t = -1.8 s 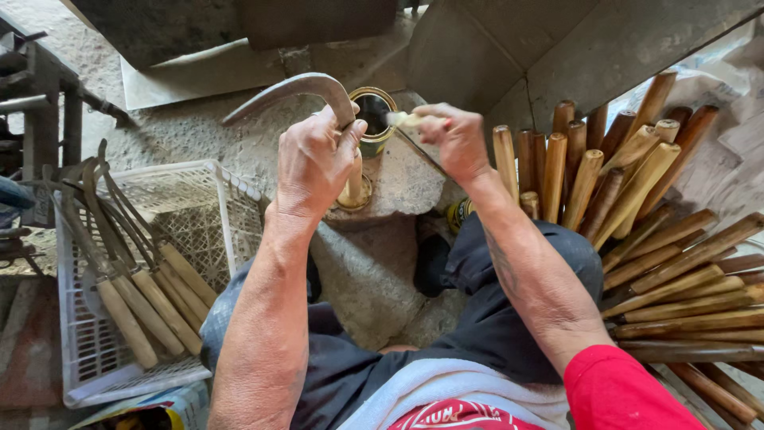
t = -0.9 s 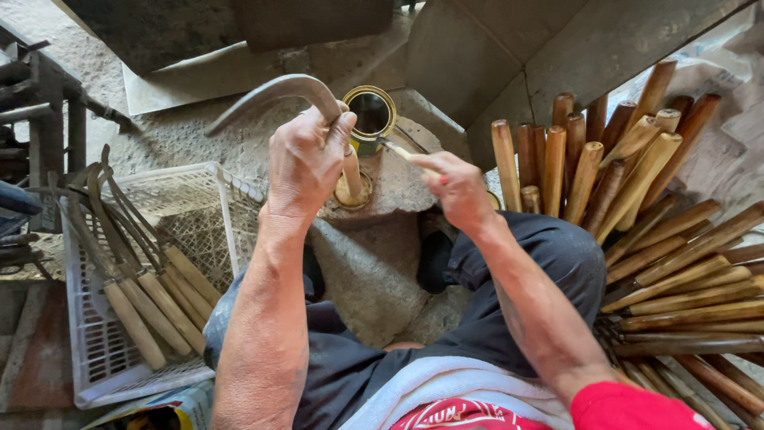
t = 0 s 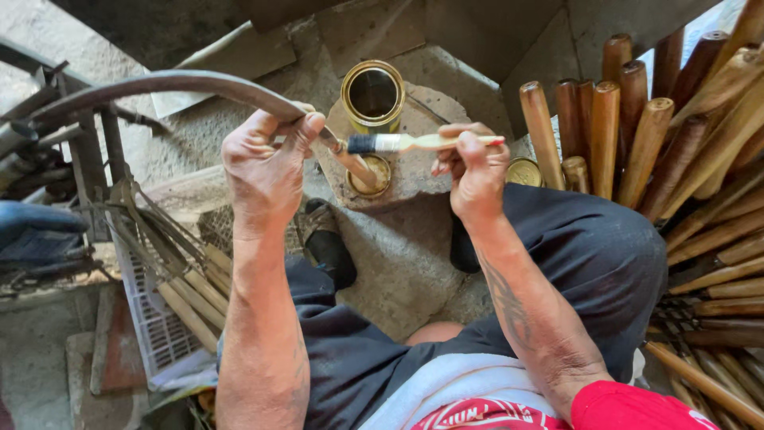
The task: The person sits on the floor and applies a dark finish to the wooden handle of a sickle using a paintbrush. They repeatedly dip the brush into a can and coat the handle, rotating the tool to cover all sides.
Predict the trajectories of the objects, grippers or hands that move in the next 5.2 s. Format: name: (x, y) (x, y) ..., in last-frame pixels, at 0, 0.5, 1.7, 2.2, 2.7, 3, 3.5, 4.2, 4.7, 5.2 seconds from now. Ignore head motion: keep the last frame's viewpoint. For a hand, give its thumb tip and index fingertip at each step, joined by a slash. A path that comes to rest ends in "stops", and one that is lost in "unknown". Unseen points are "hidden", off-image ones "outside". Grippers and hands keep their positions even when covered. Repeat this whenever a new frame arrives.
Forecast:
curved sickle with wooden handle: (269, 102) (264, 106) (276, 117) (283, 118) (286, 121) (308, 134) (300, 138) (294, 121) (281, 116) (291, 108)
small paintbrush with pale handle: (420, 142) (409, 149) (407, 153) (414, 151) (400, 154) (401, 152) (418, 154) (411, 152) (400, 170) (406, 148)
left hand: (321, 120)/(313, 110) (316, 120)/(305, 119) (311, 144)/(304, 96) (311, 154)/(307, 104) (313, 156)/(309, 119) (324, 162)/(326, 139) (320, 165)/(323, 148) (312, 147)/(313, 133) (303, 143)/(301, 131) (316, 135)/(307, 121)
right hand: (462, 136)/(443, 133) (450, 140)/(433, 138) (449, 142)/(430, 141) (451, 144)/(433, 143) (440, 143)/(423, 143) (441, 144)/(425, 145) (454, 142)/(438, 143) (449, 147)/(434, 146) (429, 158)/(416, 159) (450, 147)/(434, 145)

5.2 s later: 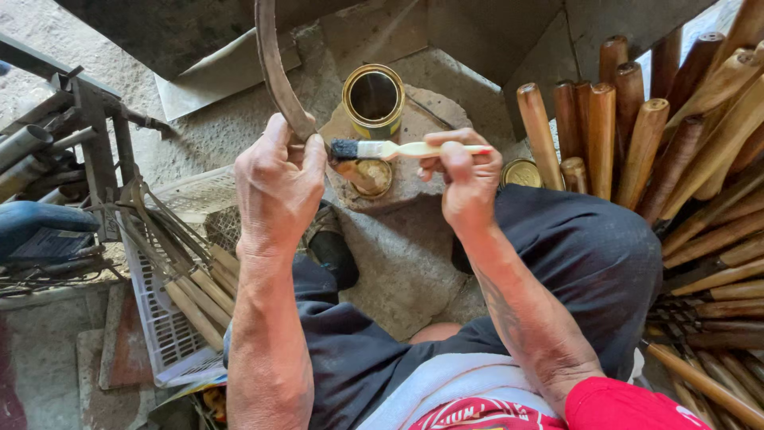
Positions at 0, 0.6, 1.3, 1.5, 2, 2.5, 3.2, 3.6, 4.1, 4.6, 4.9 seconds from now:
curved sickle with wooden handle: (292, 111) (298, 106) (297, 111) (295, 108) (304, 101) (332, 93) (349, 94) (346, 93) (331, 95) (298, 116) (276, 125)
small paintbrush with pale handle: (406, 149) (415, 160) (408, 161) (413, 165) (410, 92) (385, 84) (449, 93) (451, 109) (451, 120) (402, 150) (413, 153)
left hand: (316, 137)/(308, 123) (322, 133)/(319, 118) (329, 128)/(310, 117) (328, 127)/(307, 116) (337, 127)/(320, 114) (359, 125)/(334, 116) (371, 116)/(347, 104) (368, 116)/(344, 104) (346, 113)/(335, 92) (312, 142)/(308, 122) (300, 148)/(299, 139)
right hand: (449, 149)/(433, 146) (450, 148)/(438, 148) (443, 149)/(429, 146) (438, 150)/(428, 150) (427, 70)/(417, 78) (372, 90)/(380, 84) (474, 75)/(465, 77) (479, 98)/(468, 98) (484, 107)/(473, 108) (449, 142)/(437, 142) (457, 147)/(444, 147)

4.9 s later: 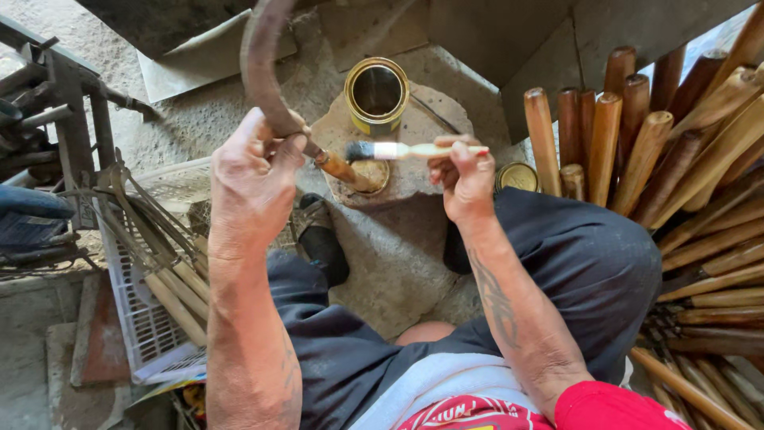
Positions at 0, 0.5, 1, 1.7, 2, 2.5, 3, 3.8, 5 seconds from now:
curved sickle with wooden handle: (277, 115) (245, 117) (253, 112) (254, 115) (263, 120) (246, 123) (240, 123) (243, 122) (210, 141)
small paintbrush with pale handle: (412, 150) (388, 171) (388, 170) (390, 169) (386, 147) (386, 160) (381, 156) (384, 147) (373, 160)
left hand: (301, 140)/(300, 131) (279, 137)/(278, 130) (302, 127)/(284, 130) (290, 118)/(278, 120) (295, 122)/(286, 115) (278, 124)/(270, 101) (276, 130)/(259, 102) (281, 123)/(275, 118) (246, 140)/(241, 130)
right hand: (457, 147)/(443, 147) (418, 157)/(404, 156) (407, 158)/(396, 160) (422, 157)/(409, 157) (437, 148)/(417, 144) (408, 153)/(396, 152) (415, 148)/(401, 146) (434, 142)/(415, 142) (409, 157)/(394, 157)

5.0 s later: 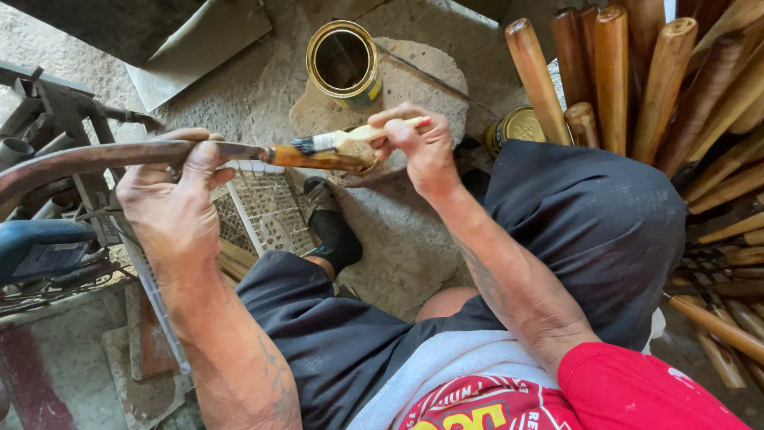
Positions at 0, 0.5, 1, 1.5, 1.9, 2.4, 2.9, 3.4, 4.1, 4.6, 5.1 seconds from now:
curved sickle with wooden handle: (173, 152) (180, 149) (189, 124) (185, 107) (198, 100) (203, 96) (235, 97) (277, 79) (286, 64) (255, 78) (198, 109)
small paintbrush with pale handle: (356, 135) (373, 141) (391, 141) (391, 150) (391, 151) (389, 144) (402, 81) (371, 43) (418, 49) (427, 78) (378, 133)
left hand: (209, 143)/(202, 133) (225, 145)/(216, 130) (220, 111)/(216, 110) (212, 98)/(208, 97) (232, 102)/(224, 100) (244, 91)/(229, 103) (274, 96)/(255, 106) (305, 80)/(278, 91) (308, 65)/(293, 86) (268, 70)/(272, 95) (211, 99)/(226, 116)
right hand: (394, 125)/(378, 127) (389, 133)/(379, 134) (417, 126)/(404, 126) (402, 137)/(395, 138) (407, 134)/(399, 136) (408, 132)/(398, 134) (434, 76)/(421, 76) (359, 52)/(356, 47) (437, 28)/(428, 33) (462, 71)/(451, 67) (427, 133)/(412, 127)

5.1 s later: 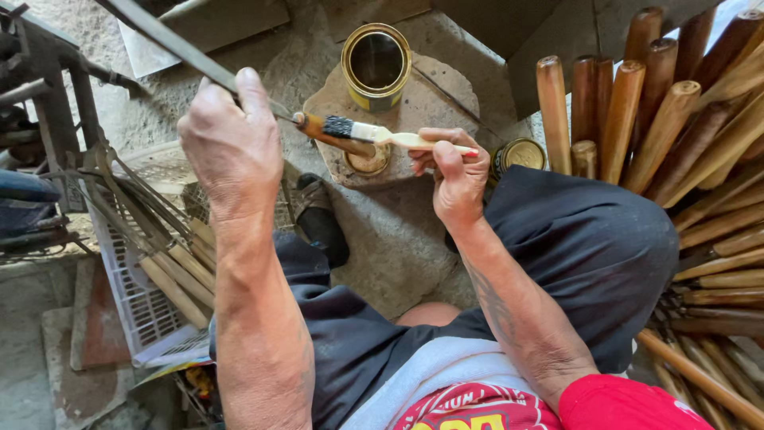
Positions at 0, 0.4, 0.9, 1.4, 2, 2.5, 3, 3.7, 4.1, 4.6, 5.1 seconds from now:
curved sickle with wooden handle: (223, 79) (207, 89) (198, 88) (199, 86) (210, 87) (209, 84) (196, 84) (229, 90) (255, 79) (246, 82) (278, 85)
small paintbrush with pale handle: (394, 139) (389, 152) (400, 161) (408, 158) (393, 155) (385, 137) (408, 158) (389, 156) (396, 150) (394, 154) (402, 143)
left hand: (241, 72)/(249, 92) (226, 81)/(232, 110) (219, 74)/(224, 97) (221, 71)/(225, 99) (231, 78)/(235, 101) (234, 75)/(234, 101) (219, 77)/(223, 100) (271, 100)/(265, 106) (293, 97)/(291, 97) (288, 105)/(288, 100) (327, 110)/(313, 104)
right hand: (442, 146)/(427, 138) (424, 152)/(412, 147) (428, 157)/(417, 153) (423, 154)/(416, 150) (408, 153)/(399, 150) (424, 139)/(411, 134) (425, 150)/(417, 146) (404, 151)/(396, 149) (409, 148)/(402, 146) (411, 150)/(402, 148) (418, 143)/(409, 142)

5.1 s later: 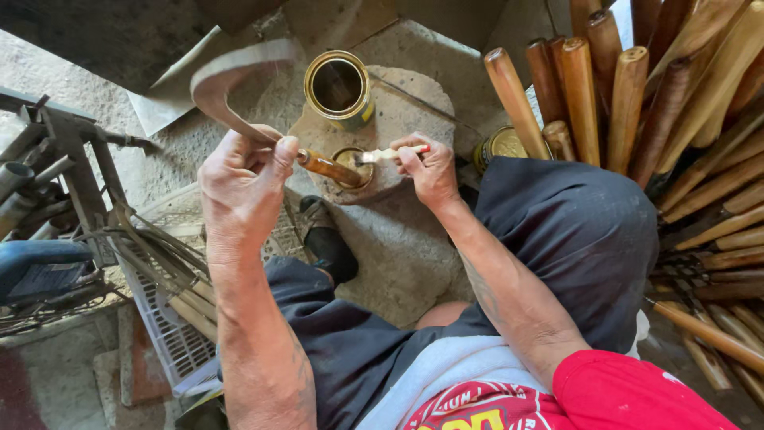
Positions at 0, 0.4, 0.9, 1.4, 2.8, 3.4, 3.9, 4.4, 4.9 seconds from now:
curved sickle with wooden handle: (245, 129) (251, 136) (229, 147) (208, 160) (204, 150) (216, 143) (222, 143) (224, 128) (233, 123)
small paintbrush with pale handle: (387, 154) (385, 154) (379, 165) (368, 170) (389, 171) (386, 174) (380, 154) (385, 152) (365, 148)
left hand: (293, 142)/(282, 139) (284, 134)/(274, 134) (267, 144)/(264, 128) (244, 155)/(241, 139) (244, 142)/(236, 137) (261, 136)/(251, 127) (275, 145)/(270, 134) (277, 134)/(271, 124) (282, 128)/(276, 119)
right hand: (401, 151)/(393, 152) (399, 148)/(390, 150) (393, 153)/(384, 153) (387, 160)/(377, 159) (403, 154)/(394, 154) (397, 161)/(389, 161) (396, 147)/(387, 145) (402, 146)/(392, 145) (385, 145)/(373, 142)

